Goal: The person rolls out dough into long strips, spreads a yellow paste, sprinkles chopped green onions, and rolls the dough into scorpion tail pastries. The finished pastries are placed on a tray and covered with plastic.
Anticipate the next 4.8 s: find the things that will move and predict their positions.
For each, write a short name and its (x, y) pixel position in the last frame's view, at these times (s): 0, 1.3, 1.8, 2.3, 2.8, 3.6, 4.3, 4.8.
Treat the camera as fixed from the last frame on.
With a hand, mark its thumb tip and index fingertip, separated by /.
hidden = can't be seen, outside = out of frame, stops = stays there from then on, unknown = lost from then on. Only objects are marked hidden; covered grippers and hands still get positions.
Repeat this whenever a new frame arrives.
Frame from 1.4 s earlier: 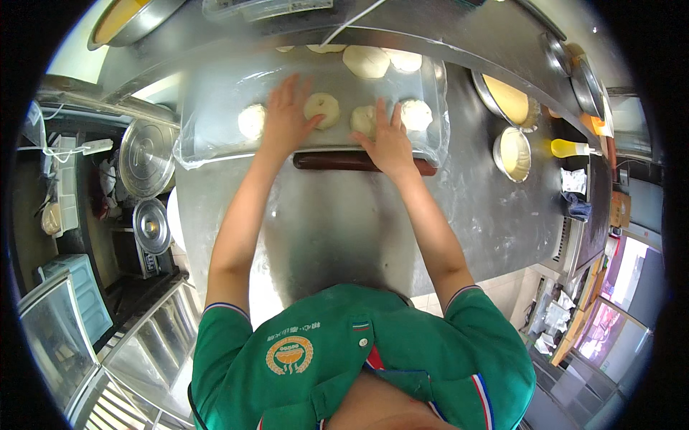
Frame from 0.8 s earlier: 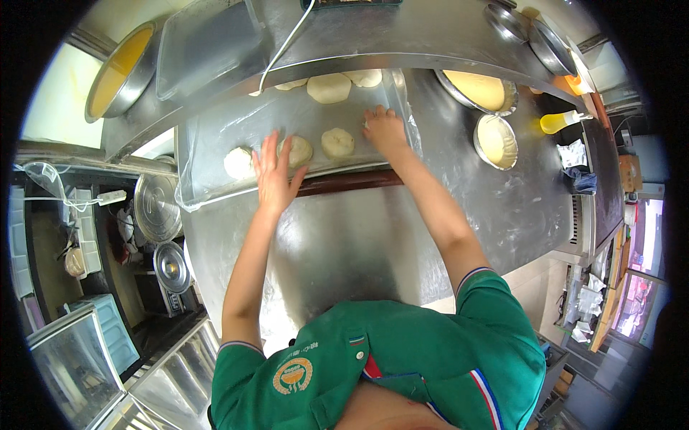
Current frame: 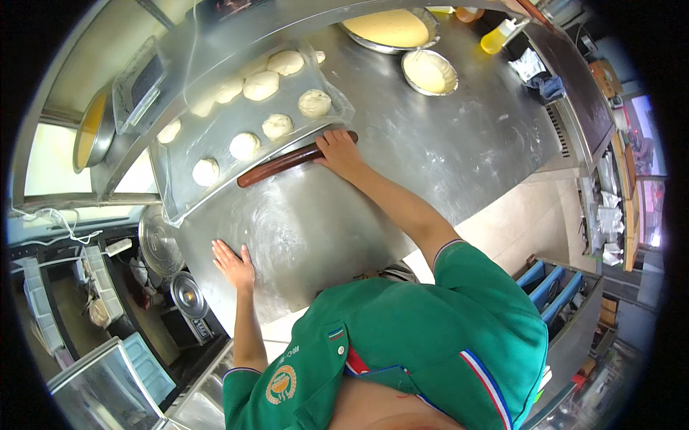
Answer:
brown wooden rolling pin: (296, 157) (493, 92) stops
small metal bowl of yellow paste: (430, 72) (430, 72) (441, 83) (493, 62) stops
metal tray of dough balls: (245, 120) (245, 120) (245, 120) (243, 130) (248, 126) (285, 178) (256, 166) (251, 136)
clear plastic sheet: (248, 127) (248, 127) (248, 127) (244, 135) (250, 132) (285, 179) (272, 176) (269, 152)
small scrap of dough: (320, 56) (342, 55) (355, 67) stops
left hand: (243, 247)/(217, 241) (336, 61)/(331, 52) (301, 152)/(307, 157) (279, 157)/(281, 160) (266, 171)/(272, 172) (297, 253)/(300, 252) (213, 270)/(206, 276) (201, 231)/(200, 233)
right hand: (319, 163)/(320, 143) (422, 148)/(433, 126) (465, 102)/(461, 103) (501, 75)/(499, 78) (474, 67)/(471, 65) (333, 99)/(336, 97) (365, 145)/(361, 155) (360, 121)/(362, 127)

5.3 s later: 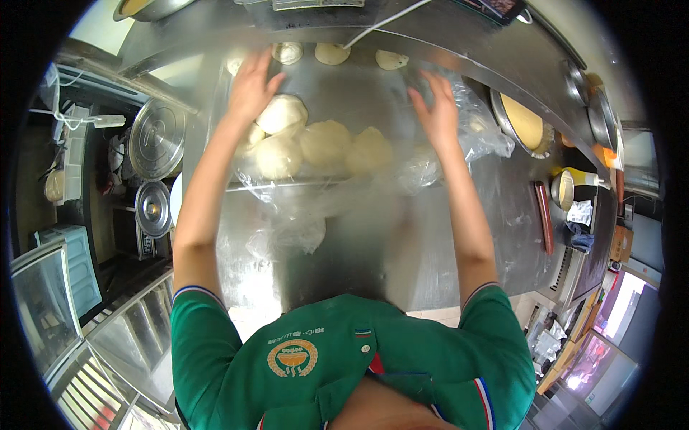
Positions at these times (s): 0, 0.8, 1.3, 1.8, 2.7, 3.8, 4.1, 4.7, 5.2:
clear plastic sheet: (342, 134) (347, 144) (348, 145) (352, 155) (330, 163) (331, 115) (335, 126) (337, 127) (338, 132)
left hand: (281, 72)/(270, 49) (341, 78)/(333, 57) (274, 216)/(278, 213) (300, 266)/(294, 250) (136, 135)/(153, 118) (183, 67)/(188, 69) (217, 67)/(209, 68) (256, 71)/(244, 60) (168, 156)/(178, 159)
right hand: (412, 89)/(422, 73) (426, 94)/(441, 80) (486, 151)/(495, 153) (487, 151)/(486, 147) (441, 185)/(444, 181) (484, 84)/(477, 85) (476, 61)/(478, 64) (418, 67)/(426, 61) (497, 166)/(493, 175)

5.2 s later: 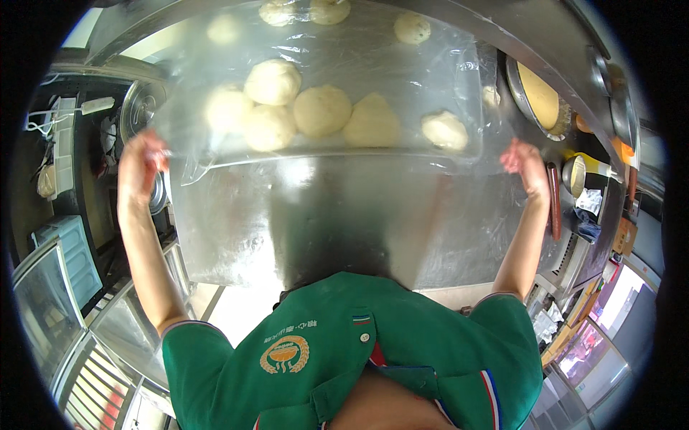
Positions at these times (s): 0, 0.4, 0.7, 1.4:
clear plastic sheet: (336, 97) (342, 37) (356, 37) (377, 13)
left hand: (149, 136)/(160, 137) (221, 9)/(216, 5) (242, 33)/(231, 23) (315, 105)/(298, 68)
right hand: (513, 142)/(508, 152) (493, 22)/(489, 21) (449, 51)/(454, 43) (409, 94)/(427, 68)

